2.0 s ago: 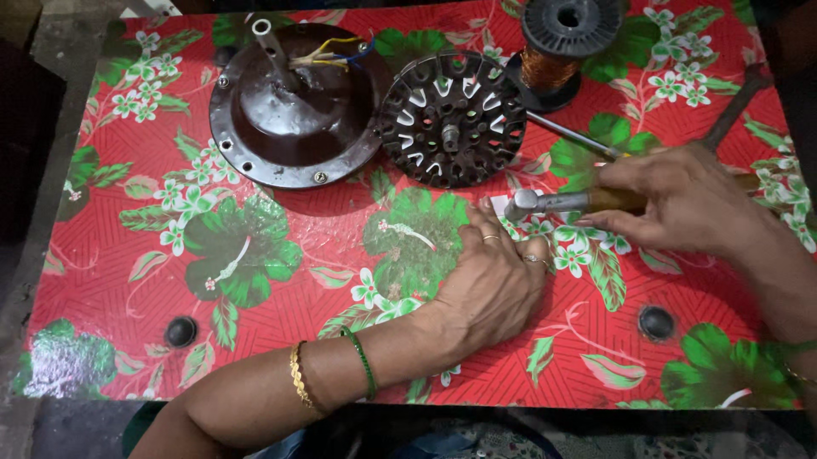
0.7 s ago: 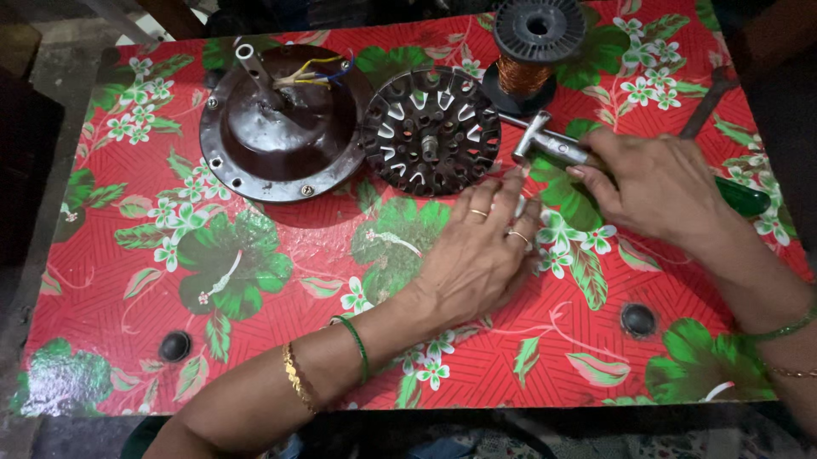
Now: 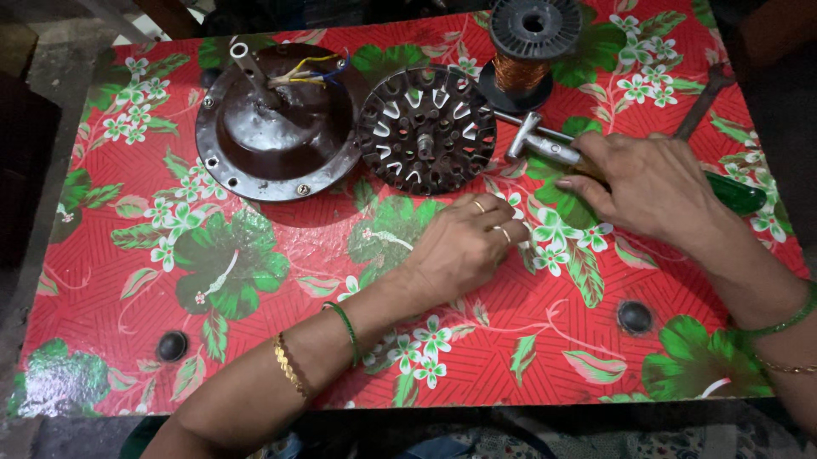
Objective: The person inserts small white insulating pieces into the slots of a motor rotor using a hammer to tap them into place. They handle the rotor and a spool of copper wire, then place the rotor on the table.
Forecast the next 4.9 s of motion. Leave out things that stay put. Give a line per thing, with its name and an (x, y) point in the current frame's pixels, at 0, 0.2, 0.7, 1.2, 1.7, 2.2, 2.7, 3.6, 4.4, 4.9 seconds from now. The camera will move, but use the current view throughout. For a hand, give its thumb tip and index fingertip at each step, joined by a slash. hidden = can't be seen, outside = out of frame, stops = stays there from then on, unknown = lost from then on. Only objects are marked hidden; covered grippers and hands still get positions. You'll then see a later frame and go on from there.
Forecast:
wooden-handled hammer: (619, 177) (621, 175) (627, 184) (624, 182) (624, 181) (621, 188) (629, 193) (634, 187) (675, 158) (655, 155)
small white insulating piece: (505, 226) (501, 231) (501, 207) (508, 211) (507, 210) (508, 211) (507, 212) (505, 208) (504, 217) (505, 217)
left hand: (507, 244)/(518, 233) (506, 245)/(488, 224) (482, 233)/(483, 221) (495, 265)/(480, 258) (492, 269)/(477, 261) (493, 268)/(478, 262) (493, 270)/(476, 264) (495, 269)/(478, 261) (500, 238)/(494, 217) (498, 236)/(493, 202)
right hand: (565, 183)/(594, 155) (568, 183)/(595, 157) (555, 203)/(568, 167) (563, 213)/(571, 183) (561, 211)/(575, 181) (555, 211)/(570, 179) (559, 226)/(574, 195) (558, 205)/(571, 176) (584, 144)/(611, 123) (527, 242)/(516, 204)

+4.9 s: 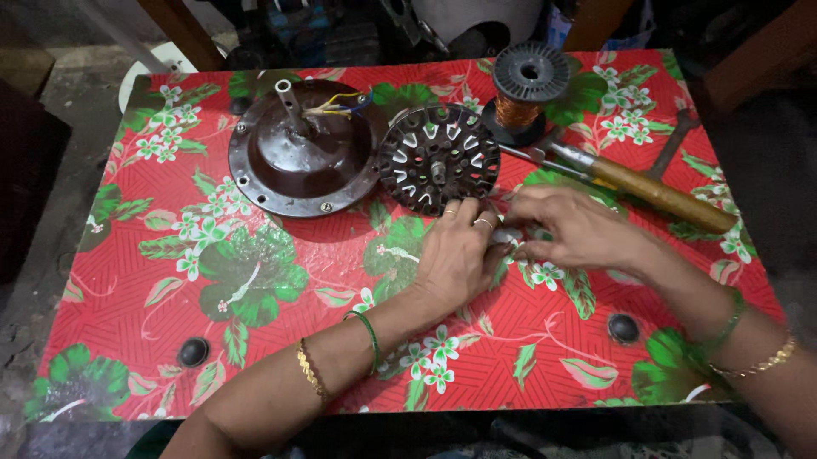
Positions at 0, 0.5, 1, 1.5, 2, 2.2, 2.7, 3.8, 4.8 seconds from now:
slotted metal motor rotor: (438, 161) (438, 161) (438, 161) (438, 161) (438, 161) (438, 161) (440, 155) (481, 165) (479, 164)
small white insulating piece: (506, 236) (507, 213) (519, 183) (511, 197) (502, 196) (512, 176) (511, 174) (516, 175) (520, 159)
left hand: (499, 253)/(494, 222) (510, 232)/(500, 210) (515, 197)/(509, 190) (505, 193)/(498, 194) (504, 195)/(491, 194) (481, 167)/(462, 143) (480, 215)/(458, 87) (504, 226)/(461, 104) (501, 230)/(466, 105)
right hand: (526, 259)/(516, 224) (519, 214)/(516, 208) (531, 187)/(525, 175) (520, 210)/(505, 186) (514, 208)/(504, 187) (517, 185)/(514, 176) (517, 179)/(518, 179) (528, 183)/(530, 169) (527, 169)/(535, 151)

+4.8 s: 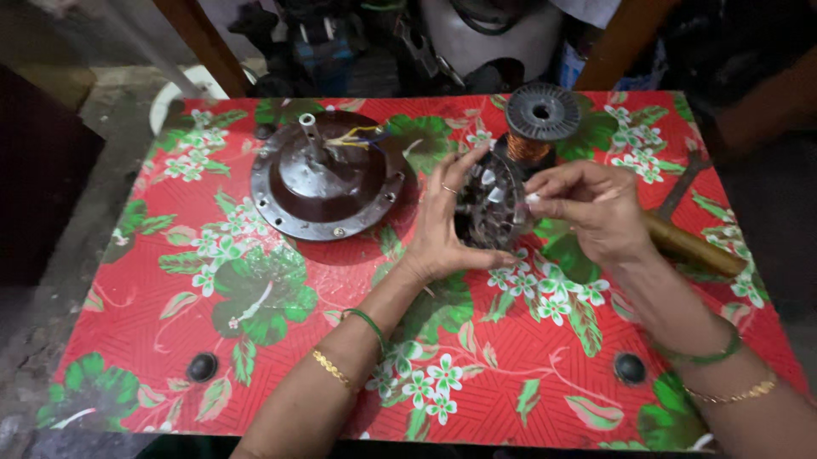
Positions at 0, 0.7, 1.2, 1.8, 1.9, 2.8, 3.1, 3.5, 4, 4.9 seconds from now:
small white insulating piece: (531, 199) (528, 209) (526, 209) (527, 206) (527, 203) (524, 201) (523, 204) (522, 207) (521, 203) (516, 217)
left hand: (510, 265)/(482, 147) (506, 264)/(479, 147) (507, 260)/(480, 147) (508, 260)/(480, 146) (506, 260)/(478, 147) (509, 260)/(479, 146) (508, 261)/(480, 147) (506, 263)/(480, 148) (508, 254)/(468, 147) (517, 252)/(463, 150)
right hand: (537, 208)/(545, 192) (539, 219)/(546, 200) (538, 214)/(534, 197) (543, 202)/(538, 192) (544, 213)/(540, 192) (533, 201)/(538, 197) (532, 207)/(537, 201) (527, 214)/(535, 208) (528, 207)/(531, 199) (517, 216)/(520, 203)

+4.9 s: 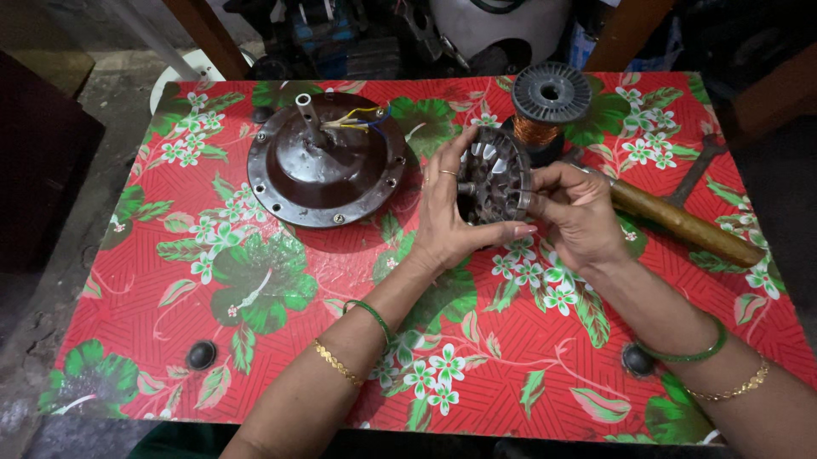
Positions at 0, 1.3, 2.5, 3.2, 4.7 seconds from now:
left hand: (525, 236)/(469, 127) (524, 236)/(469, 128) (524, 238)/(472, 127) (524, 236)/(472, 128) (495, 183)/(470, 128)
right hand: (525, 198)/(528, 184) (529, 199)/(531, 183) (534, 193)/(530, 183) (528, 197)/(527, 188) (506, 220)/(504, 202)

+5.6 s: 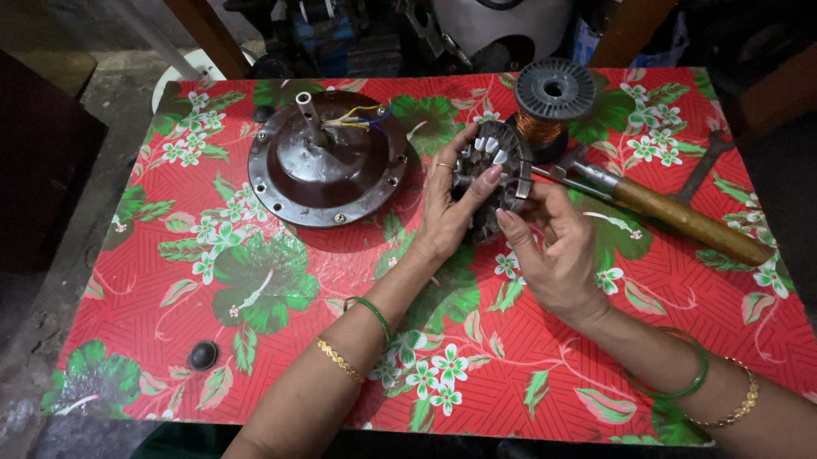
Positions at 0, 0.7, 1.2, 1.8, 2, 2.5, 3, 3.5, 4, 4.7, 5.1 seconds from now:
slotted metal motor rotor: (493, 181) (492, 180) (491, 180) (494, 194) (494, 201) (482, 177) (486, 180) (490, 175) (493, 169) (493, 171) (492, 176)
left hand: (496, 177)/(470, 126) (499, 178)/(471, 126) (495, 175)/(474, 127) (479, 164)/(460, 126) (486, 173)/(469, 122) (499, 211)/(474, 128) (492, 196)/(478, 148) (495, 197)/(494, 164) (496, 181)/(492, 157) (496, 176)/(494, 162) (503, 181)/(495, 171)
right hand: (502, 216)/(510, 191) (503, 217)/(510, 200) (503, 216)/(511, 195) (513, 230)/(507, 223) (537, 199)/(523, 208) (521, 199)/(510, 181) (504, 219)/(501, 197) (508, 210)/(507, 204) (510, 207)/(503, 184) (523, 192)/(515, 177) (524, 196)/(523, 187)

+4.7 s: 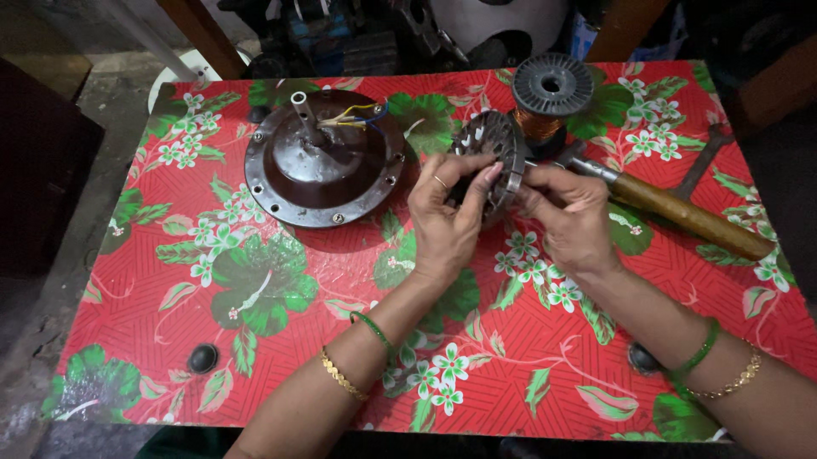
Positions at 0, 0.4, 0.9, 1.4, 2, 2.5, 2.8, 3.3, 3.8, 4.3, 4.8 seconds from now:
left hand: (492, 174)/(489, 160) (498, 179)/(491, 169) (496, 177)/(488, 167) (496, 177)/(491, 158) (499, 181)/(492, 160) (492, 184)/(489, 166) (497, 182)/(494, 155) (497, 177)/(494, 159) (496, 174)/(489, 166) (494, 171)/(481, 168) (473, 169)/(463, 166)
right hand: (520, 189)/(511, 174) (520, 194)/(520, 184) (496, 223)/(504, 191) (496, 222)/(507, 203) (494, 224)/(507, 186) (500, 219)/(518, 175) (500, 220)/(516, 170) (501, 223)/(517, 182) (497, 222)/(515, 183) (498, 223)/(512, 187) (503, 211)/(525, 160)

